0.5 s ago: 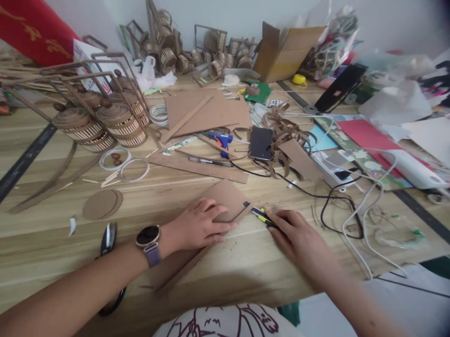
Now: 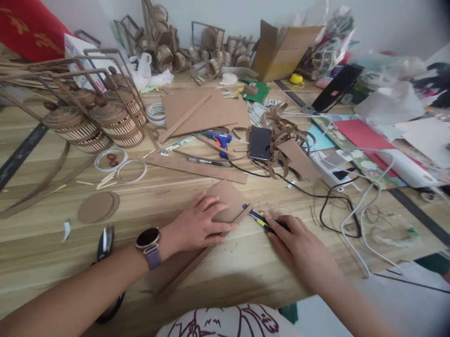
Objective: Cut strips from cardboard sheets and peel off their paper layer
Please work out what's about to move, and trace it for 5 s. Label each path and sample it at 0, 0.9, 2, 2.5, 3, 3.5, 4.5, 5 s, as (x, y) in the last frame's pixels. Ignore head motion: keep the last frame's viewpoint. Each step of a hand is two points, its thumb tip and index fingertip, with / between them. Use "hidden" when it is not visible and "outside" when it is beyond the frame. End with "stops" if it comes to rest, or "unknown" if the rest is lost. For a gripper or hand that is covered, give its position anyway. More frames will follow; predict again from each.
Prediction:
rectangular brown cardboard sheet: (200, 236) (199, 239) (201, 235) (200, 223) (196, 225) stops
black and yellow utility knife: (274, 225) (270, 237) (265, 237) (256, 205) (253, 202) (251, 202) (250, 215) (246, 215)
left hand: (225, 241)/(234, 228) (225, 241)/(235, 227) (227, 237)/(228, 210) (226, 208)/(221, 184) (227, 218)/(232, 184) unknown
right hand: (272, 234)/(264, 217) (265, 244)/(257, 225) (261, 247)/(254, 225) (254, 209)/(246, 195) (250, 204)/(242, 193) (248, 208)/(240, 196) (247, 220)/(239, 206) (246, 220)/(235, 208)

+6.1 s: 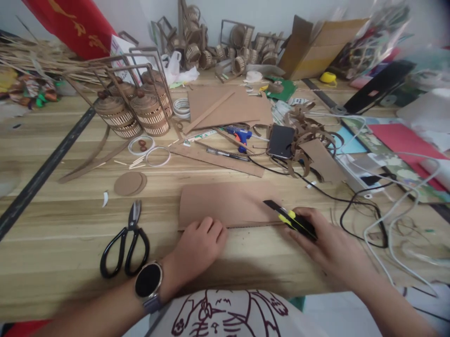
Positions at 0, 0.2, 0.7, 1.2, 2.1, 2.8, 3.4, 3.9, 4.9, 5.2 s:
black and yellow utility knife: (299, 223) (288, 227) (267, 227) (264, 223) hidden (300, 228) (322, 221) (239, 223) (279, 225) (290, 226)
left hand: (215, 236)/(221, 232) (212, 238)/(221, 229) (215, 235)/(221, 227) (216, 232)/(221, 226) (214, 232)/(221, 227) (212, 232)/(220, 228) (202, 235)/(211, 226) (191, 233)/(198, 228) stops
right hand: (289, 228)/(289, 218) (280, 229)/(274, 219) (259, 226)/(258, 225) (265, 220)/(255, 222) unknown

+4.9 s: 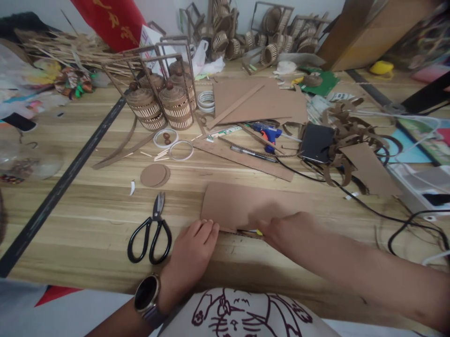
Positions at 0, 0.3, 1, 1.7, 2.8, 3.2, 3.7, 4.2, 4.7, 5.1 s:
rectangular brown cardboard sheet: (255, 211) (257, 212) (259, 212) (262, 211) (259, 213) (253, 219) (216, 198) (219, 198) (218, 203) (219, 203)
black and yellow utility knife: (309, 237) (322, 239) (247, 227) (245, 230) (297, 257) (304, 261) (303, 237) (302, 217) (301, 199) (306, 197)
left hand: (209, 233)/(216, 226) (210, 232)/(217, 226) (203, 229)/(210, 224) (200, 230)/(209, 225) (233, 201)/(230, 194) (246, 202)/(227, 203) (222, 217)/(217, 223) (232, 189)/(235, 188) (244, 183)/(244, 186) (246, 183)/(247, 187)

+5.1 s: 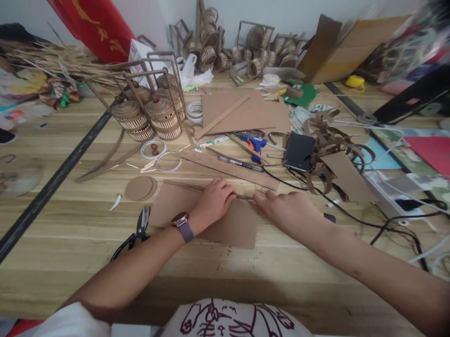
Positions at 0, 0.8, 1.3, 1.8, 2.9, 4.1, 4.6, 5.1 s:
rectangular brown cardboard sheet: (207, 214) (206, 215) (204, 215) (204, 215) (214, 216) (264, 155) (275, 159) (275, 159)
black and yellow utility knife: (288, 208) (299, 220) (321, 225) (299, 208) (312, 222) stops
narrow cardboard strip: (204, 190) (206, 190) (206, 190) (208, 188) (263, 177) (315, 144) (241, 171) (174, 171)
left hand: (233, 194)/(234, 197) (234, 196)/(232, 200) (233, 196)/(231, 200) (237, 200)/(236, 200) (197, 242)/(215, 197) (218, 238)/(224, 220) (239, 211)/(243, 214) (193, 195)/(202, 198)
right hand: (275, 203)/(265, 204) (274, 210)/(264, 205) (295, 209)/(287, 206) (288, 204)/(289, 194) (265, 228)/(271, 229) (302, 186)/(298, 192) (249, 210)/(238, 223) (225, 230)/(226, 237)

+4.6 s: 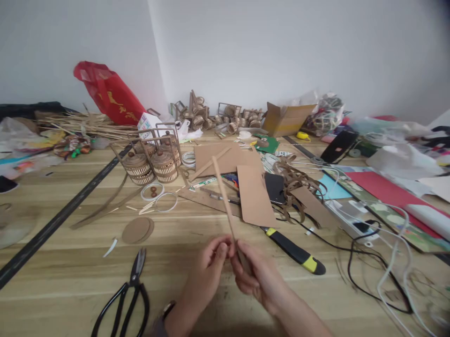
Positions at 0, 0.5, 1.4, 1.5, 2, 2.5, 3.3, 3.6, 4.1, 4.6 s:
narrow cardboard strip: (226, 206) (173, 209) (65, 231) (82, 230) (151, 227) (180, 233) (210, 226) (213, 213) (206, 210) (218, 199)
left hand: (228, 240)/(232, 246) (189, 229)/(196, 234) (126, 283)/(148, 274) (129, 290)/(151, 277) (167, 292)/(176, 287) (195, 288)/(201, 279) (222, 247)/(222, 257) (225, 232)/(225, 244) (216, 227)/(218, 240) (236, 243)/(238, 253)
right hand: (235, 238)/(229, 254) (218, 263)/(220, 275) (192, 240)/(195, 219) (206, 234)/(212, 216) (312, 290)/(306, 261) (313, 277)/(311, 284) (342, 304)/(337, 272) (257, 266)/(266, 284) (222, 259)/(226, 268) (232, 251)/(234, 270)

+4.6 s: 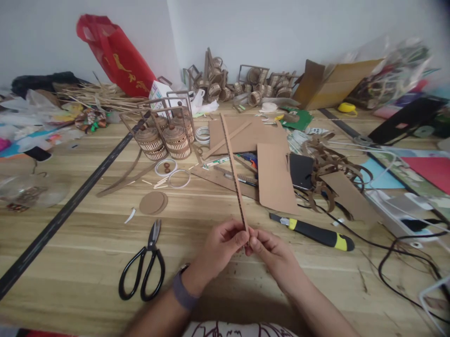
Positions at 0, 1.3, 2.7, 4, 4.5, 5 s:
narrow cardboard strip: (236, 180) (232, 181) (260, 200) (258, 205) (258, 201) (253, 205)
left hand: (255, 231)/(255, 239) (249, 229)/(244, 231) (241, 239)/(248, 243) (250, 243)/(251, 244) (247, 240)/(249, 251) (243, 242)/(244, 254)
right hand: (248, 236)/(248, 253) (248, 237)/(243, 244) (254, 236)/(249, 242) (257, 239)/(253, 242) (249, 243)/(241, 242) (250, 241)/(246, 241)

